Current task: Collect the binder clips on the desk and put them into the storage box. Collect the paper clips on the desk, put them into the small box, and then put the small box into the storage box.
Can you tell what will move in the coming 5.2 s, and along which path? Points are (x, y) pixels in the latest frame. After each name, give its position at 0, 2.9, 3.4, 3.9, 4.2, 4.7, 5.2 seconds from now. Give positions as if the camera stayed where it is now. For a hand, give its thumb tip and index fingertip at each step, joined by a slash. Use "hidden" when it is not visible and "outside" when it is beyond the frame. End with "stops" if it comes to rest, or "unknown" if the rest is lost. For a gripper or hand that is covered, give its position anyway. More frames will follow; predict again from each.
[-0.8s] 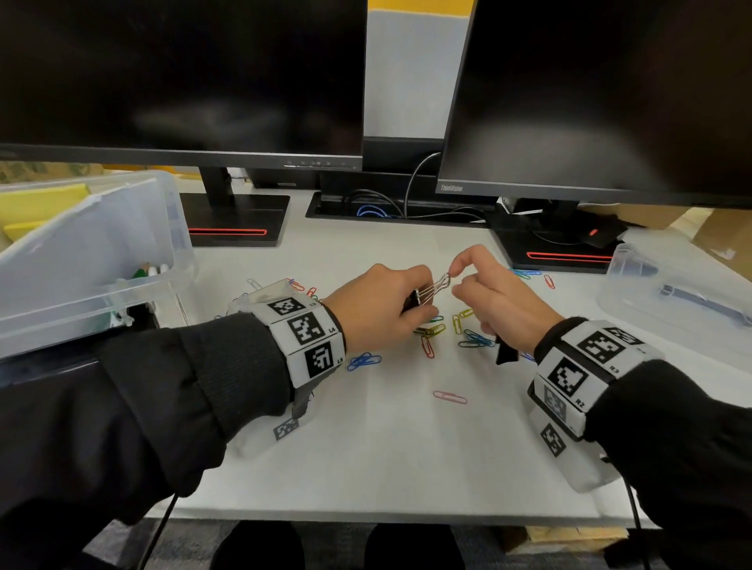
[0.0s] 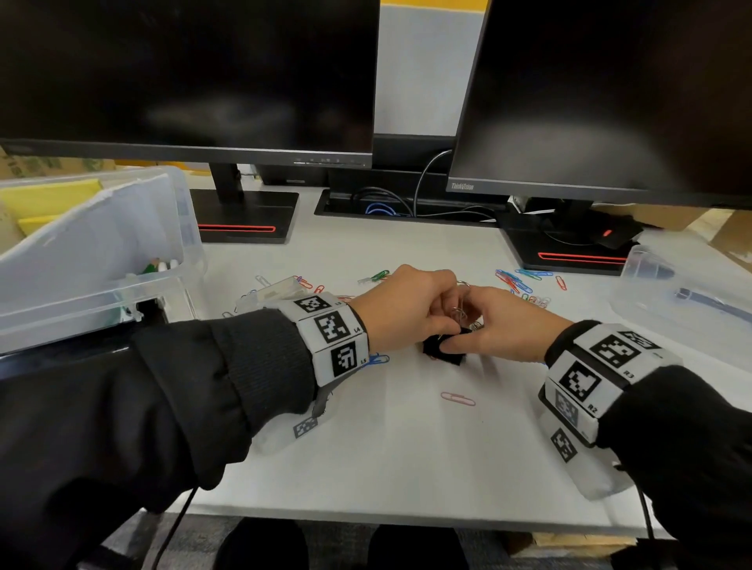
small clear plastic box: (275, 293) (275, 293) (275, 293) (294, 299) (304, 302) (400, 309) (462, 300)

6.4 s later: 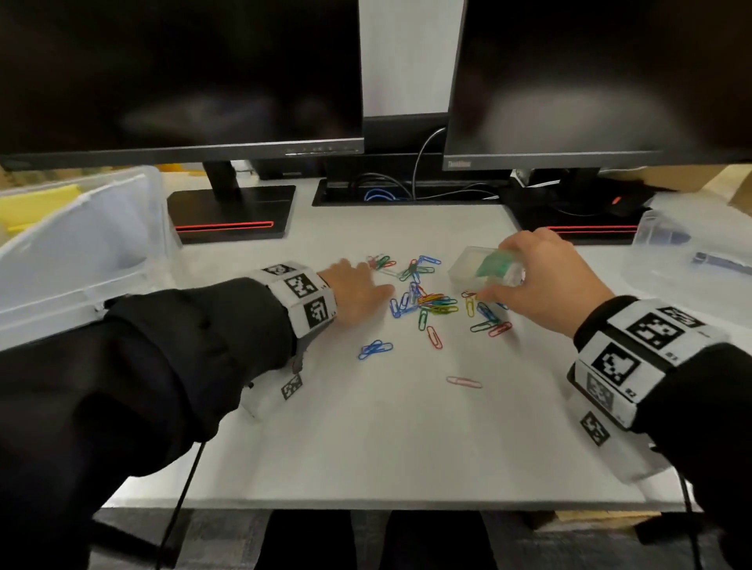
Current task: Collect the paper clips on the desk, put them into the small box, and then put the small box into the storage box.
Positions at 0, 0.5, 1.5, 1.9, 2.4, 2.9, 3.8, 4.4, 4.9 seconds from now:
small clear plastic box: (485, 270) (478, 272) (392, 240) (394, 241) (404, 238) (410, 241) (409, 244) (417, 245) (496, 240)
bunch of colored paper clips: (429, 301) (431, 301) (447, 300) (448, 298) (450, 298) (450, 298) (450, 298) (448, 297) (460, 302)
left hand: (392, 283)/(361, 270) (412, 276)/(406, 259) (373, 210)/(376, 202) (385, 210)/(379, 209) (393, 200)/(384, 207) (399, 202)/(390, 209) (399, 204)/(391, 210) (407, 208)/(402, 216) (476, 208)/(470, 213)
right hand: (477, 289)/(497, 242) (474, 289)/(490, 250) (562, 266)/(568, 260) (543, 291)/(517, 274) (553, 250)/(541, 248) (564, 232)/(546, 237) (542, 255)/(518, 239) (492, 289)/(472, 253) (528, 233)/(507, 222)

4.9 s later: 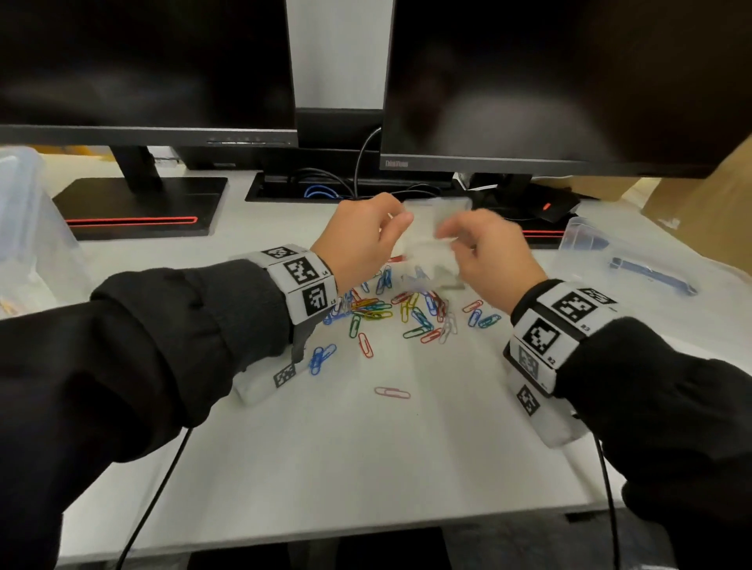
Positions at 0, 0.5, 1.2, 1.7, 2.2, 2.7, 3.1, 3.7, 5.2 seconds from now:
small clear plastic box: (431, 243) (519, 203) (521, 200) (510, 206) (485, 214) (455, 240) (452, 244) (442, 235) (458, 235)
bunch of colored paper clips: (394, 308) (402, 284) (396, 299) (403, 333) (377, 310) (374, 310) (375, 310) (376, 318) (390, 325)
left hand: (409, 211)/(404, 215) (462, 344)/(491, 325) (419, 331)/(430, 327) (461, 315)/(482, 300) (411, 272)/(416, 251) (369, 302)/(353, 253) (382, 316)/(383, 252) (385, 304)/(396, 298) (428, 258)/(433, 261)
right hand: (461, 238)/(441, 226) (522, 233)/(543, 190) (527, 233)/(544, 182) (530, 222)/(533, 189) (513, 221)/(500, 191) (489, 236)/(463, 214) (486, 241)/(457, 221) (465, 232)/(454, 208) (483, 233)/(466, 211)

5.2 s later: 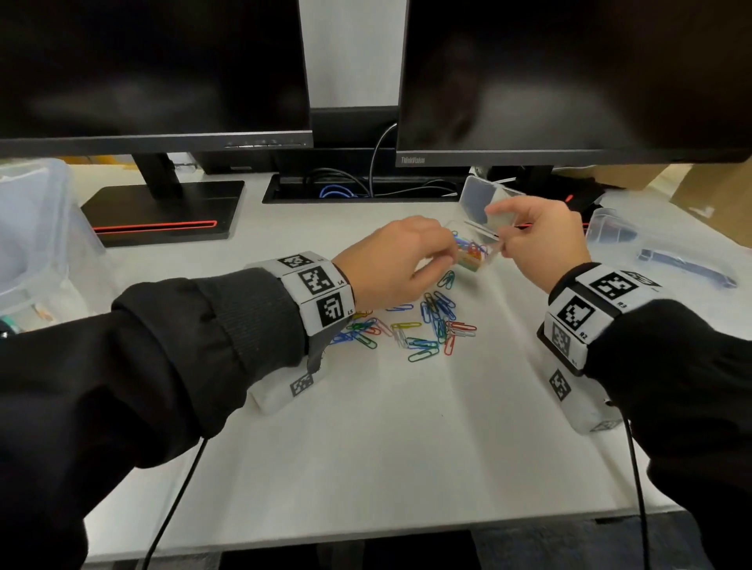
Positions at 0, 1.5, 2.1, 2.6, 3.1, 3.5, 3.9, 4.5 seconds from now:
small clear plastic box: (478, 230) (452, 257) (444, 272) (441, 277) (460, 248) (478, 250) (477, 251) (453, 271)
bunch of colored paper clips: (411, 324) (369, 323) (374, 319) (381, 333) (381, 333) (381, 333) (381, 334) (354, 330)
left hand: (448, 256)/(453, 258) (383, 336)/(399, 314) (415, 244)/(419, 237) (435, 240)/(443, 240) (463, 293)/(476, 292) (429, 303)/(437, 282) (405, 328)/(421, 307) (365, 357)/(380, 297)
right hand: (504, 228)/(486, 206) (482, 246)/(459, 218) (463, 269)/(441, 230) (457, 273)/(437, 231) (465, 269)/(445, 225) (502, 247)/(493, 208) (503, 246)/(494, 210) (472, 270)/(459, 233)

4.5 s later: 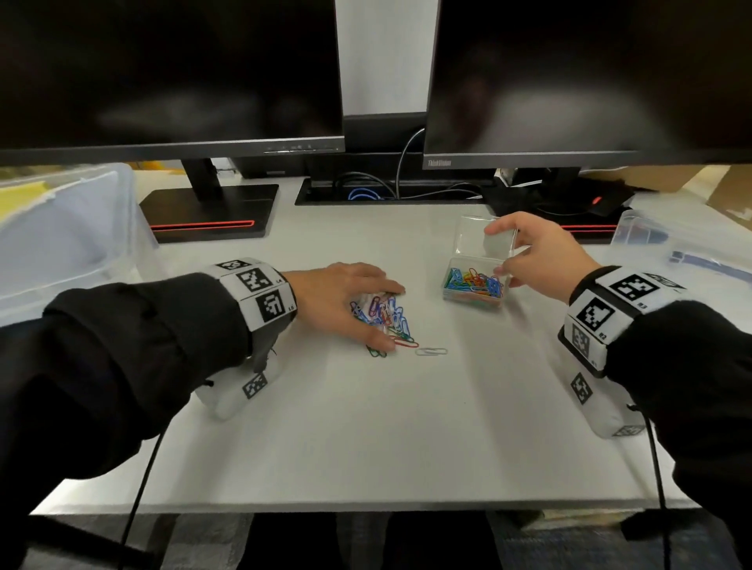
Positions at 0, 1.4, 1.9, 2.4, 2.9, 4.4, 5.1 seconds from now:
small clear plastic box: (477, 269) (465, 270) (463, 272) (467, 270) (455, 268) (451, 282) (446, 280)
bunch of colored paper clips: (382, 320) (457, 295) (450, 284) (453, 283) (448, 282) (444, 291) (441, 298)
left hand: (391, 347)/(406, 293) (469, 292)/(483, 293) (457, 270)/(459, 269) (455, 283)/(470, 278) (398, 343)/(417, 317) (452, 283)/(469, 270) (453, 312)/(477, 291)
right hand: (496, 268)/(483, 233) (476, 275)/(460, 238) (475, 270)/(462, 234) (477, 263)/(468, 227) (475, 266)/(465, 229) (462, 273)/(447, 241) (464, 271)/(443, 239)

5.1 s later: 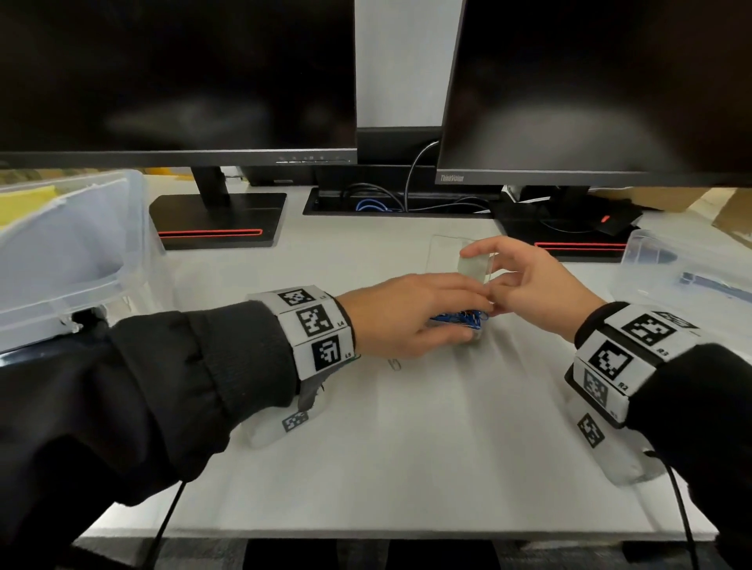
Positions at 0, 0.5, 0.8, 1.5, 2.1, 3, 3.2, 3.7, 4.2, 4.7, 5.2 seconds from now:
small clear plastic box: (459, 296) (449, 298) (448, 289) (439, 285) (439, 284) (431, 296) stops
bunch of colored paper clips: (459, 317) (448, 314) (444, 305) (436, 297) (434, 298) (426, 311) (433, 314) (431, 306) stops
white paper clip: (394, 363) (394, 363) (394, 363) (396, 364) (391, 392) stops
left hand: (470, 331)/(492, 309) (456, 309)/(467, 289) (357, 325)/(332, 314) (386, 360)/(396, 345) (378, 374)/(381, 335) (424, 291)/(432, 281) (443, 286)/(457, 277) (351, 347)/(357, 338) (368, 338)/(376, 329) (381, 306)/(388, 301) (409, 294)/(411, 283)
right hand: (478, 287)/(457, 255) (469, 288)/(450, 254) (473, 284)/(456, 250) (464, 278)/(447, 244) (464, 279)/(447, 245) (455, 286)/(434, 254) stops

